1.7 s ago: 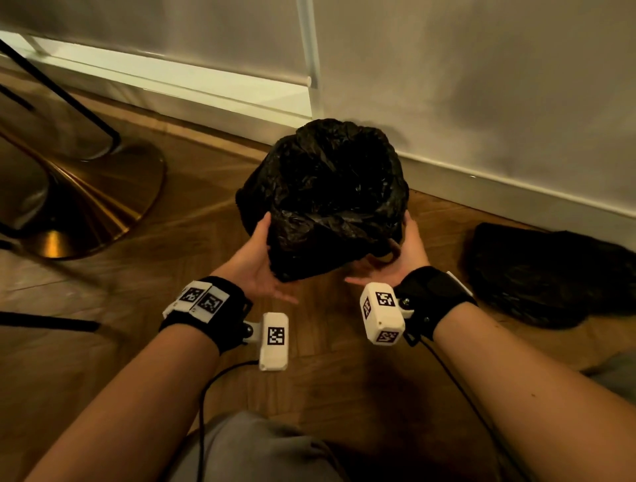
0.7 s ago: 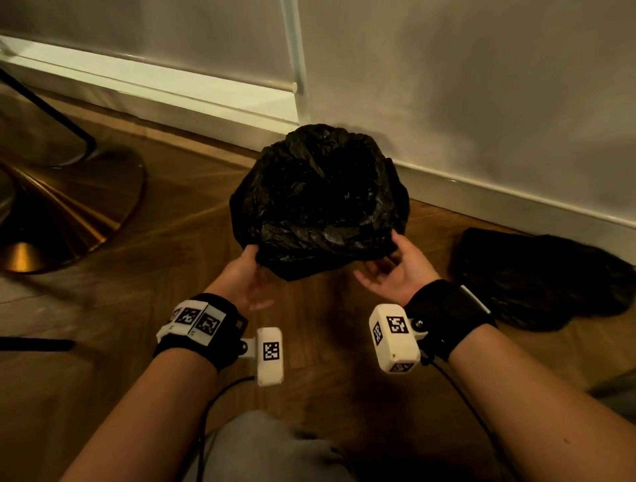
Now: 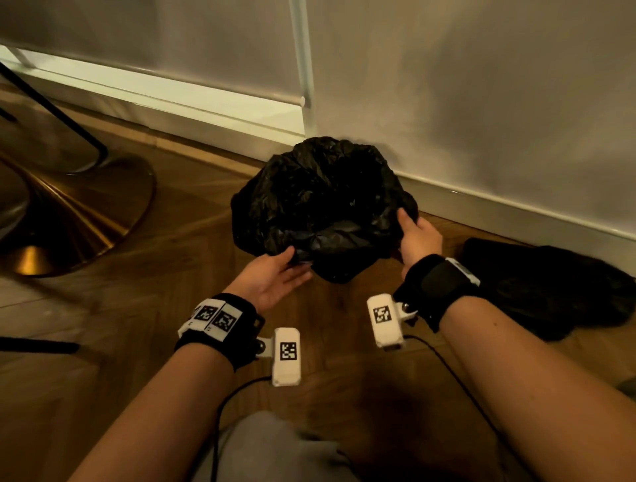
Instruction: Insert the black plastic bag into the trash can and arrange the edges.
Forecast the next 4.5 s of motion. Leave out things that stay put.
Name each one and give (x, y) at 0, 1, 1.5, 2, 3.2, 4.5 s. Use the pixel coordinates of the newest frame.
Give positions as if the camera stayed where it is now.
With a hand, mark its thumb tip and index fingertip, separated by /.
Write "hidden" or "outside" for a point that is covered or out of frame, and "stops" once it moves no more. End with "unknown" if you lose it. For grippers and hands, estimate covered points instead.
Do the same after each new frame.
black plastic bag: (323, 207) (326, 199) (328, 196) (330, 198) (325, 196) (332, 185)
small round trash can: (326, 223) (326, 223) (326, 223) (326, 223) (326, 223) (334, 200)
left hand: (296, 250)/(299, 244) (268, 227)/(290, 226) (271, 227)/(286, 224) (270, 201)/(287, 214) (263, 223)/(278, 229) (287, 202)/(303, 215)
right hand: (396, 211)/(395, 215) (400, 214)/(369, 217) (397, 218)/(380, 222) (396, 226)/(388, 229) (391, 223)/(380, 220) (393, 186)/(351, 209)

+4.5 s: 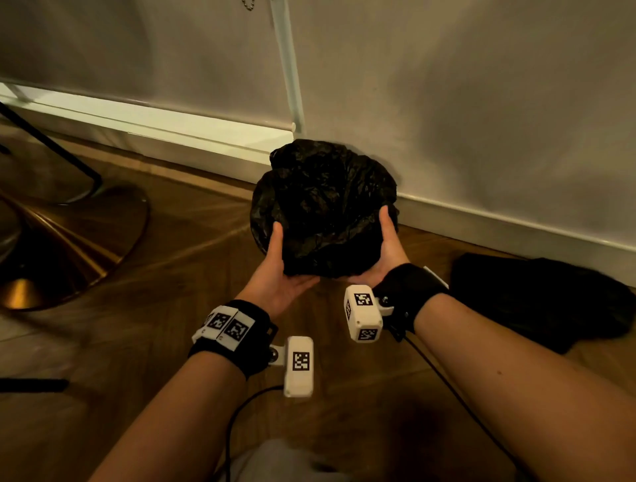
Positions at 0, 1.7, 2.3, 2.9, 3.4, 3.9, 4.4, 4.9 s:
left hand: (281, 228)/(297, 239) (280, 245)/(283, 253) (287, 236)/(286, 224) (296, 222)/(298, 230) (292, 221)/(275, 220) (312, 237)/(310, 245) (285, 234)/(279, 228) (302, 235)/(310, 248)
right hand: (385, 208)/(345, 231) (367, 240)/(377, 243) (365, 235)/(368, 230) (324, 249)/(325, 243) (370, 205)/(382, 209) (371, 220)/(341, 251) (364, 242)/(348, 242) (364, 251)/(351, 252)

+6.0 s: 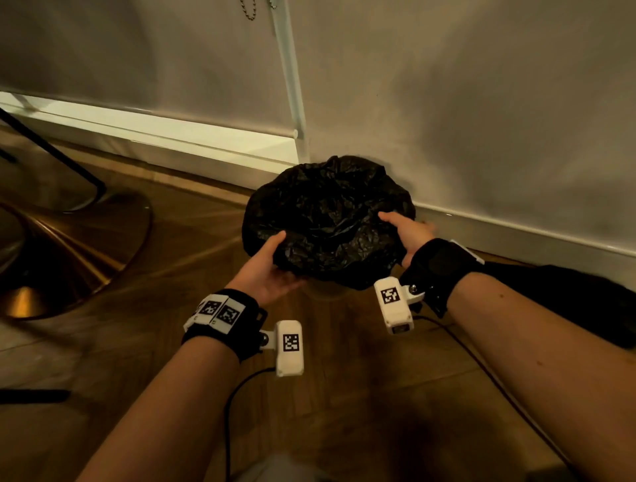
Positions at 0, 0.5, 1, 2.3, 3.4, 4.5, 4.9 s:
black plastic bag: (328, 221) (330, 233) (330, 231) (340, 255) (338, 272) (343, 300) (335, 302)
small round trash can: (328, 237) (331, 243) (330, 244) (340, 265) (338, 280) (343, 306) (337, 306)
left hand: (291, 236)/(290, 241) (308, 264)/(311, 268) (276, 253)/(283, 250) (268, 250)/(269, 250) (263, 254)/(279, 268) (290, 247)/(297, 251) (288, 249)/(294, 259)
right hand: (372, 210)/(403, 223) (378, 221)/(386, 228) (391, 221)/(367, 238) (404, 231)/(385, 244) (393, 250)/(379, 245) (378, 246)/(377, 224) (348, 292)/(349, 305)

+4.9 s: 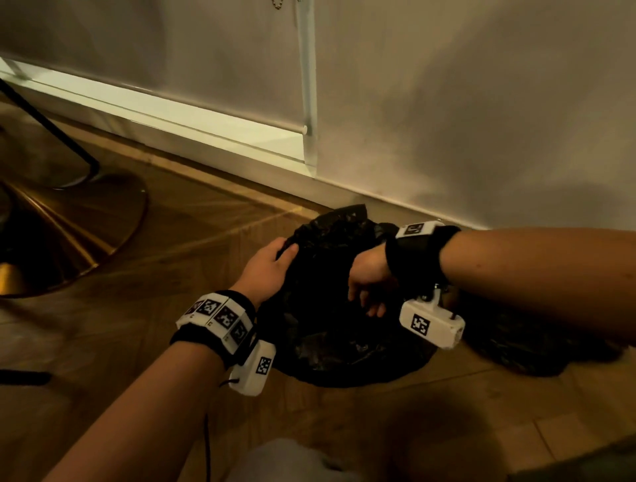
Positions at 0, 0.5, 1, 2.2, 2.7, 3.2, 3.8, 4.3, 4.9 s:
black plastic bag: (340, 300) (349, 306) (356, 303) (352, 306) (343, 306) (350, 308) (341, 297) (341, 309) (343, 256)
small round trash can: (342, 304) (347, 310) (356, 309) (352, 314) (343, 316) (350, 317) (340, 305) (340, 316) (342, 267)
left hand: (297, 243)/(301, 254) (302, 248)/(305, 258) (298, 235)/(290, 258) (295, 273)/(292, 287) (269, 288)/(278, 306) (282, 312)/(291, 327) (257, 273)/(273, 280) (257, 287)/(274, 288) (291, 243)/(298, 254)
right hand: (353, 291)/(353, 304) (332, 297)/(335, 306) (413, 230)/(402, 256) (410, 303)/(393, 307) (416, 304)/(393, 306) (425, 302)/(402, 304) (423, 276)/(408, 284) (428, 297)/(408, 332) (388, 241)/(381, 256)

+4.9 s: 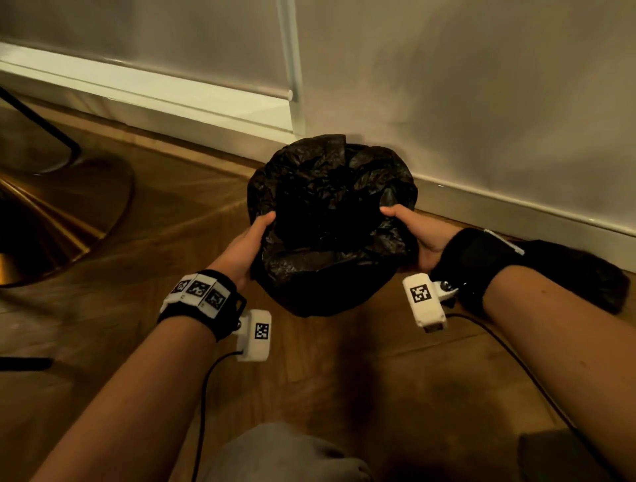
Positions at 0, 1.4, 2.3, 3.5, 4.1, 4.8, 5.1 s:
black plastic bag: (332, 224) (328, 207) (335, 209) (339, 240) (338, 266) (334, 300) (329, 307)
small round trash can: (332, 235) (329, 225) (334, 221) (338, 248) (337, 274) (334, 305) (329, 312)
left hand: (277, 212)/(286, 225) (264, 252)/(280, 246) (271, 221)/(282, 221) (269, 202)/(278, 214) (272, 235)/(283, 218) (284, 228)/(297, 239) (280, 241)/(288, 253)
right hand: (377, 204)/(372, 222) (393, 238)/(377, 230) (401, 216)/(392, 208) (399, 221)/(384, 223) (407, 242)/(384, 227) (371, 230)/(366, 247) (366, 237)/(359, 251)

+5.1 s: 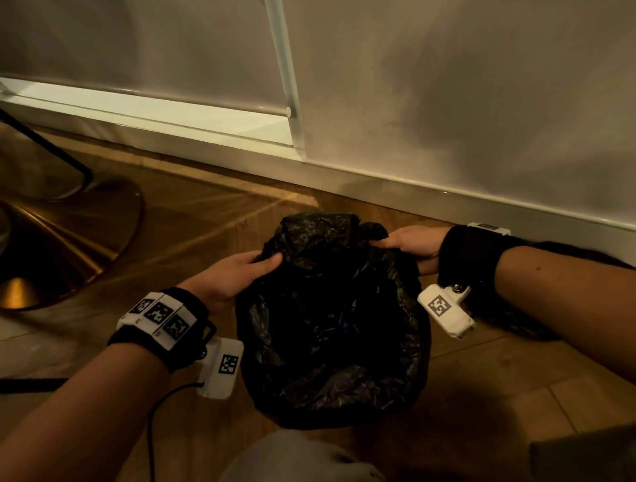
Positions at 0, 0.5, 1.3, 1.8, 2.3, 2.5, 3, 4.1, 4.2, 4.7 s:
black plastic bag: (334, 320) (331, 321) (338, 320) (340, 321) (342, 325) (343, 325) (343, 328) (345, 339) (347, 340) (350, 342)
small round trash can: (334, 326) (331, 329) (338, 328) (340, 328) (342, 331) (343, 331) (343, 333) (345, 342) (347, 343) (350, 344)
left hand: (282, 258)/(291, 268) (275, 268)/(281, 272) (298, 254)/(306, 262) (312, 244)/(318, 246) (314, 249)/(308, 256) (307, 258)/(320, 246) (331, 244)/(329, 251) (328, 244)/(330, 263) (331, 256)/(331, 270) (325, 262)/(325, 276)
right hand: (367, 250)/(361, 263) (365, 256)/(355, 261) (355, 252)/(352, 267) (350, 214)/(343, 213) (349, 250)/(351, 265) (350, 249)/(352, 257) (357, 243)/(362, 262) (371, 257)/(358, 264) (370, 259)/(361, 264) (366, 274)/(345, 269)

